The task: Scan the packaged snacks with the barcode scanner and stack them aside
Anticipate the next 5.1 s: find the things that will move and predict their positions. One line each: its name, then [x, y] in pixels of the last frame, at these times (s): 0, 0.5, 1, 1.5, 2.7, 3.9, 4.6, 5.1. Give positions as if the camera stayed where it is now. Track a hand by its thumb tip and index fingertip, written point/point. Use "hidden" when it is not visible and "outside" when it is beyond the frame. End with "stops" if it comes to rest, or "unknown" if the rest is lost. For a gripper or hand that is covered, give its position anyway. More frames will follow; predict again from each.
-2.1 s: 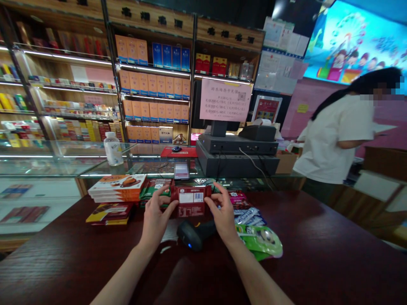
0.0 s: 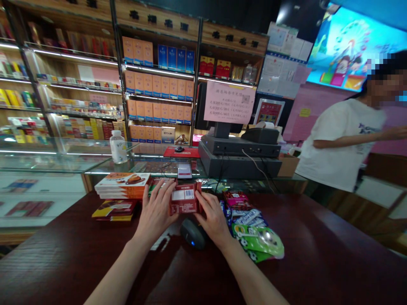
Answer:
pink and maroon chocolate packet: [183, 199] [177, 198] [175, 198] [173, 198] [167, 195] [170, 196] [178, 199] [182, 201]
black handheld barcode scanner: [194, 233] [194, 233] [194, 233] [196, 233] [199, 209] [200, 242] stops
left hand: [175, 207]/[177, 184] [168, 208]/[171, 186] [164, 207]/[168, 185] [163, 207]/[166, 186] [158, 204]/[161, 182] [160, 206]/[164, 183] [167, 207]/[171, 185] [172, 209]/[175, 187]
right hand: [197, 210]/[197, 191] [203, 210]/[196, 195] [223, 222]/[205, 209] [212, 238]/[197, 216] [207, 222]/[203, 204] [217, 249]/[199, 225] [209, 209]/[202, 198] [196, 204]/[198, 202]

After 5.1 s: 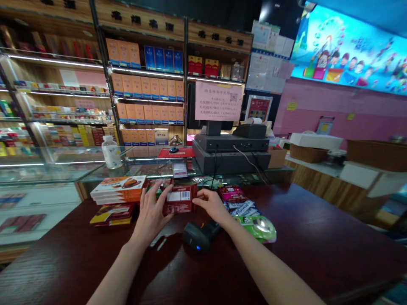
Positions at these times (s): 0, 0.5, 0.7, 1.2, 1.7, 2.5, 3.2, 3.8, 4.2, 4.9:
pink and maroon chocolate packet: [179, 199] [179, 196] [182, 195] [182, 194] [186, 197] [175, 195] [161, 188] [159, 186] stops
left hand: [170, 208]/[171, 186] [173, 209]/[167, 183] [171, 203]/[162, 182] [164, 199]/[163, 196] [164, 201]/[167, 201] [156, 203]/[162, 200] [150, 197]/[155, 191] [147, 195]/[151, 193] [147, 192]/[152, 190] [147, 191]/[151, 188]
right hand: [193, 200]/[194, 199] [194, 197]/[196, 198] [196, 196]/[198, 197] [198, 193]/[199, 196] [206, 196]/[200, 194] [191, 210]/[191, 192] [172, 198]/[174, 185] [168, 198]/[169, 187] [168, 194]/[170, 185] [168, 193]/[170, 183]

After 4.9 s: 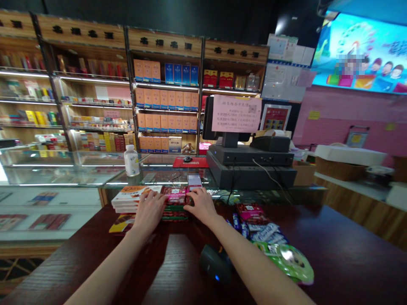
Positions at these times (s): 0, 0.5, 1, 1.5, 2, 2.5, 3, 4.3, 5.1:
pink and maroon chocolate packet: [251, 212] [251, 212] [251, 212] [247, 212] [246, 213] [249, 212] [252, 207] [205, 198] [208, 205]
left hand: [164, 203]/[168, 200] [173, 204]/[177, 196] [210, 208]/[213, 203] [233, 209]/[236, 205] [237, 213]/[241, 207] [246, 215]/[249, 215] [250, 214]/[256, 210] [196, 213]/[194, 194] [191, 218]/[196, 199]
right hand: [184, 207]/[186, 196] [200, 208]/[200, 197] [236, 212]/[234, 204] [262, 213]/[256, 208] [267, 214]/[260, 208] [267, 213]/[260, 209] [274, 212]/[266, 205] [227, 219]/[221, 197] [236, 218]/[230, 205]

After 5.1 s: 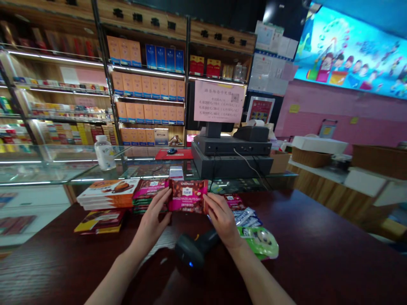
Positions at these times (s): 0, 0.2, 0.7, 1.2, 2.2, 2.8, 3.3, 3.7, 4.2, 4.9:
pink and maroon chocolate packet: [188, 197] [189, 198] [189, 208] [190, 205] [186, 205] [185, 203] [181, 205] [180, 206] [175, 205] [167, 199]
left hand: [167, 210]/[172, 191] [168, 212]/[173, 193] [168, 215]/[176, 205] [169, 209]/[170, 209] [168, 206]/[171, 192] [175, 220]/[168, 187] [173, 217]/[170, 188] [169, 216]/[169, 190] [163, 216]/[166, 191] [155, 211]/[156, 187]
right hand: [211, 207]/[204, 195] [211, 206]/[204, 196] [213, 207]/[207, 200] [212, 204]/[207, 202] [202, 210]/[198, 198] [196, 218]/[198, 194] [197, 218]/[194, 198] [195, 219]/[194, 197] [195, 219]/[190, 197] [218, 253]/[197, 227]

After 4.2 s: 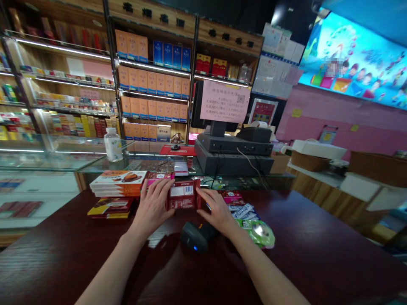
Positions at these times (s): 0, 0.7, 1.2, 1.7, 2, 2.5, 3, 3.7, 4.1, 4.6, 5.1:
black handheld barcode scanner: [197, 236] [197, 236] [197, 229] [200, 202] [200, 200] [199, 202] [197, 223] [199, 239] stops
pink and maroon chocolate packet: [182, 195] [174, 190] [172, 188] [168, 187] [168, 187] [167, 187] [168, 188] [177, 190] [185, 197] [187, 194] [189, 192]
left hand: [171, 204]/[175, 181] [163, 200]/[165, 178] [160, 199]/[163, 177] [157, 198]/[160, 175] [156, 198]/[160, 175] [156, 198]/[159, 176] [157, 198]/[160, 177] [164, 199]/[167, 178] [171, 205]/[177, 183] [175, 205]/[175, 179] [170, 191]/[169, 188]
right hand: [200, 209]/[196, 188] [220, 240]/[201, 217] [214, 233]/[199, 212] [210, 214]/[204, 194] [210, 214]/[204, 196] [210, 214]/[204, 198] [209, 234]/[200, 208] [216, 228]/[203, 209] [200, 198]/[197, 193] [202, 194]/[201, 202] [204, 190]/[202, 198]

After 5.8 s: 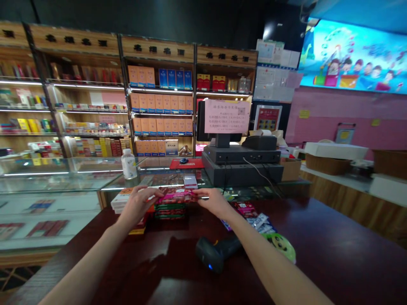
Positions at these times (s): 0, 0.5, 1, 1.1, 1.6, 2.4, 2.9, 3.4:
left hand: [159, 196]/[161, 197] [154, 191]/[158, 195] [157, 192]/[157, 194] [157, 192]/[158, 194] [155, 193]/[158, 194] [144, 196]/[158, 192] [175, 203]/[188, 200] [213, 211]/[221, 207]
right hand: [198, 201]/[191, 192] [180, 201]/[184, 186] [180, 199]/[180, 189] [180, 199]/[180, 189] [180, 198]/[180, 188] [191, 204]/[189, 193] [220, 213]/[215, 201] [246, 213]/[239, 203]

